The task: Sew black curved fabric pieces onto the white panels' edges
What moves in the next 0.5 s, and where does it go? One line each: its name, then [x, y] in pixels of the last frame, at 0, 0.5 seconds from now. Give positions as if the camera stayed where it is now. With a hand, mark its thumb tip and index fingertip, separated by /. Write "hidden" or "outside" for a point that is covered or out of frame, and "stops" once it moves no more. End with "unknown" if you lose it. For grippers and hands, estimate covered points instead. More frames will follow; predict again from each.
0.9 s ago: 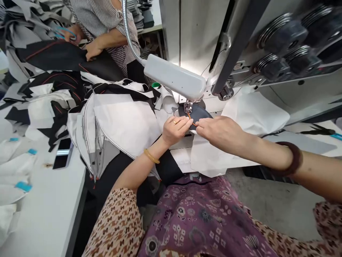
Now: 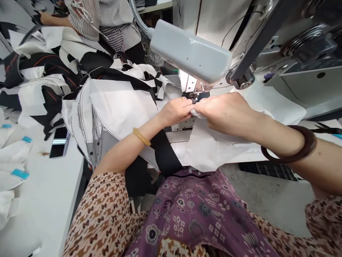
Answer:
white fabric panel with black curved piece: [224, 136] [239, 123]
left hand: [196, 111]/[189, 113] [190, 116]/[196, 113]
right hand: [213, 111]/[207, 116] [205, 123]/[203, 130]

